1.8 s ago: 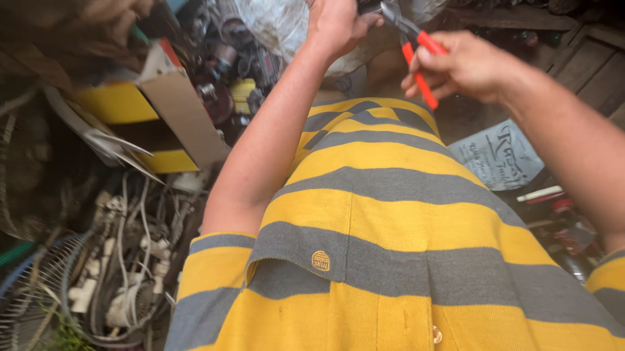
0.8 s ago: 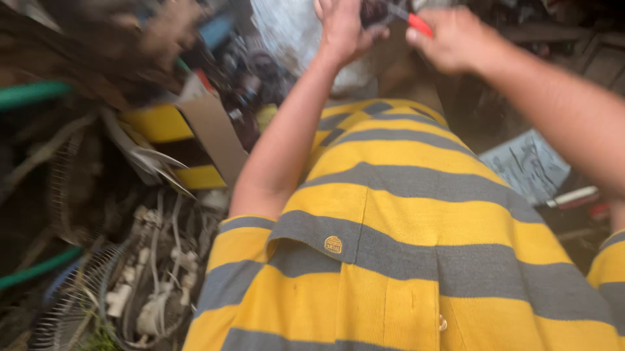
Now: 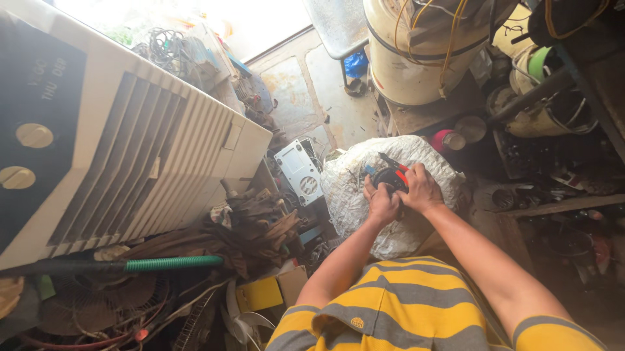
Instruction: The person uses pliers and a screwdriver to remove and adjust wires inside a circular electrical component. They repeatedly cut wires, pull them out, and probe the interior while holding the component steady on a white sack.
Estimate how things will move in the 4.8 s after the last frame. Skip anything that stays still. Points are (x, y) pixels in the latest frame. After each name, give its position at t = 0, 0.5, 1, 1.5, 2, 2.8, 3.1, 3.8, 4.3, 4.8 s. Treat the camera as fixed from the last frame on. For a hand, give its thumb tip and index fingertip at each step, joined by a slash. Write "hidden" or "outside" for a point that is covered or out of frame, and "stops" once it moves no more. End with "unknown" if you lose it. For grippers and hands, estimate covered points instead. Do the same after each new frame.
red-handled wire cutters: (397, 170) (442, 192) outside outside outside stops
round finned motor stator housing: (388, 181) (397, 186) (392, 186) (373, 185) (373, 185) (397, 186) (408, 189) (412, 189) (401, 196) (396, 202)
red-handled screwdriver: hidden hidden hidden outside outside (461, 211) (449, 208) (428, 202) (429, 210) (428, 219)
left hand: (399, 192)/(391, 183) (411, 203)/(398, 191) (395, 199)/(397, 186) (375, 211)/(351, 187) (367, 229)/(345, 213) (410, 220)/(401, 196) (417, 221)/(404, 197) (419, 222)/(404, 198) (408, 229)/(398, 196) (404, 235)/(401, 209)
right hand: (397, 193)/(406, 174) (429, 205)/(445, 199) outside outside outside (478, 225)/(478, 216) (433, 203)/(435, 195) (437, 210)/(435, 202) (432, 216)/(442, 218) (429, 226)/(439, 226)

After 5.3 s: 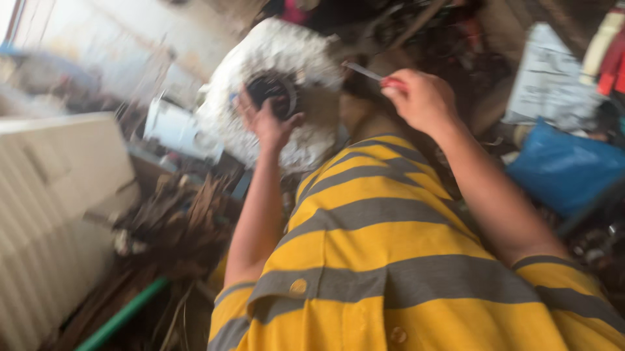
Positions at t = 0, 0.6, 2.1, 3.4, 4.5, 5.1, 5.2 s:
red-handled wire cutters: (615, 66) (615, 66) (489, 100) (306, 81) (324, 79) (321, 73) (321, 74)
round finned motor stator housing: (272, 96) (253, 93) (279, 81) (295, 78) (292, 76) stops
red-handled screwdriver: (383, 80) outside hidden hidden hidden hidden hidden
left hand: (304, 118)/(279, 102) (291, 98)/(259, 95) (306, 103)/(284, 90) (322, 109)/(300, 99) (314, 98)/(302, 86) (310, 97)/(298, 82) (304, 91)/(293, 78)
right hand: (389, 88)/(392, 81) outside (477, 92)/(469, 79) (334, 81)/(341, 87) (379, 97)/(375, 90) (373, 75)/(364, 77) (376, 71)/(364, 82)

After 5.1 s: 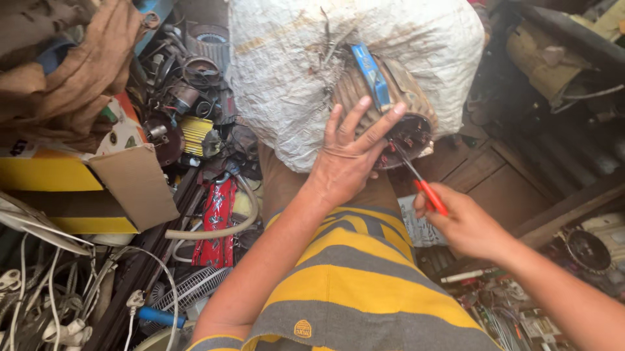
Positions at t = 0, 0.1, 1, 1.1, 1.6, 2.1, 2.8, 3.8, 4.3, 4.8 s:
red-handled wire cutters: (422, 185) (422, 186) (423, 185) (423, 183) (423, 181) (424, 180) (428, 168) (420, 172) (415, 213) (434, 276)
round finned motor stator housing: (391, 109) (390, 109) (394, 110) (394, 108) (394, 109) (394, 109) (393, 111) (391, 108) (381, 95) (350, 71)
left hand: (379, 160)/(390, 138) (383, 151)/(395, 132) (391, 146)/(400, 128) (390, 146)/(399, 126) (387, 150)/(400, 129) (388, 147)/(400, 128) (386, 151)/(393, 138) (379, 160)/(386, 142) (384, 127)/(373, 113) (356, 90)/(344, 77)
right hand: (427, 215)/(418, 199) (432, 217)/(413, 201) (435, 216)/(433, 206) (433, 216)/(435, 204) (437, 212)/(432, 200) (444, 212)/(431, 199) (452, 200)/(436, 174) (433, 201)/(429, 193) (396, 222)/(400, 220) (427, 267)/(434, 267)

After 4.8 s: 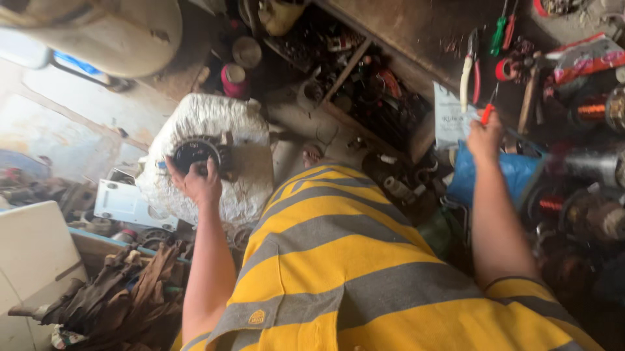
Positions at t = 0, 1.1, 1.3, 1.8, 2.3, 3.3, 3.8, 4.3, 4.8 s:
round finned motor stator housing: (198, 160) (196, 151) (199, 152) (207, 153) (204, 157) (207, 155) (208, 155) (209, 147) (202, 155)
pliers with one white and one red handle: (471, 68) hidden hidden (331, 118) (241, 142) (241, 159) (231, 141) (229, 138) (248, 144)
left hand: (212, 158)/(207, 162) (210, 156)/(204, 159) (216, 155)/(211, 157) (220, 168)/(214, 157) (220, 176)/(204, 165) (239, 175)/(207, 155) (240, 172)/(217, 157) (239, 163)/(216, 152) (222, 161)/(188, 149)
right hand: (469, 115)/(476, 105) (395, 106)/(398, 94) (380, 127)/(384, 114) (335, 144)/(328, 120) (262, 156)/(255, 144) (262, 162)/(256, 159) (264, 152)/(252, 142) (251, 139)/(243, 123) (272, 156)/(258, 150)

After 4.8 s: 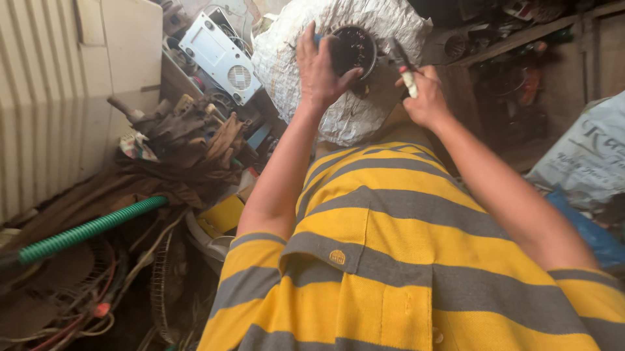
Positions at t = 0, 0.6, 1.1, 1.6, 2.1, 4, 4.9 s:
round finned motor stator housing: (351, 53) (345, 51) (354, 53) (349, 57) (344, 59) (339, 64) (320, 134)
pliers with one white and one red handle: (404, 70) (404, 7) (415, 39) (411, 85) (391, 68) hidden hidden
left hand: (364, 72)/(342, 39) (354, 59)/(354, 48) (353, 56)/(355, 39) (344, 69)/(354, 57) (335, 68)/(338, 51) (317, 62)/(312, 41) (310, 147)/(308, 143)
right hand: (409, 96)/(398, 82) (363, 52)/(357, 30) (385, 96)/(375, 74) (402, 115)/(359, 103) (378, 106)/(358, 94) (404, 111)/(408, 106) (351, 133)/(351, 136)

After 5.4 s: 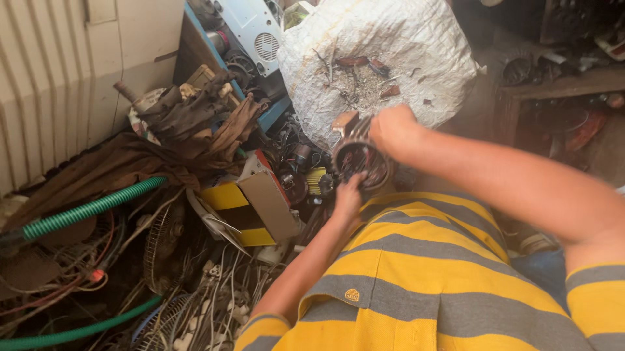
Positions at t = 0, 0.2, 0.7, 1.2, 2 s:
round finned motor stator housing: (361, 158) (372, 129) (403, 99) (395, 104) (395, 104)
left hand: (362, 174)/(369, 173) (380, 142)/(392, 141) (423, 146)/(402, 133) (363, 94)/(359, 81) (344, 87)/(345, 81)
right hand: (384, 141)/(387, 136) (395, 110)/(390, 104) (446, 48)/(414, 38) (466, 121)/(470, 104) (468, 140)/(470, 125)

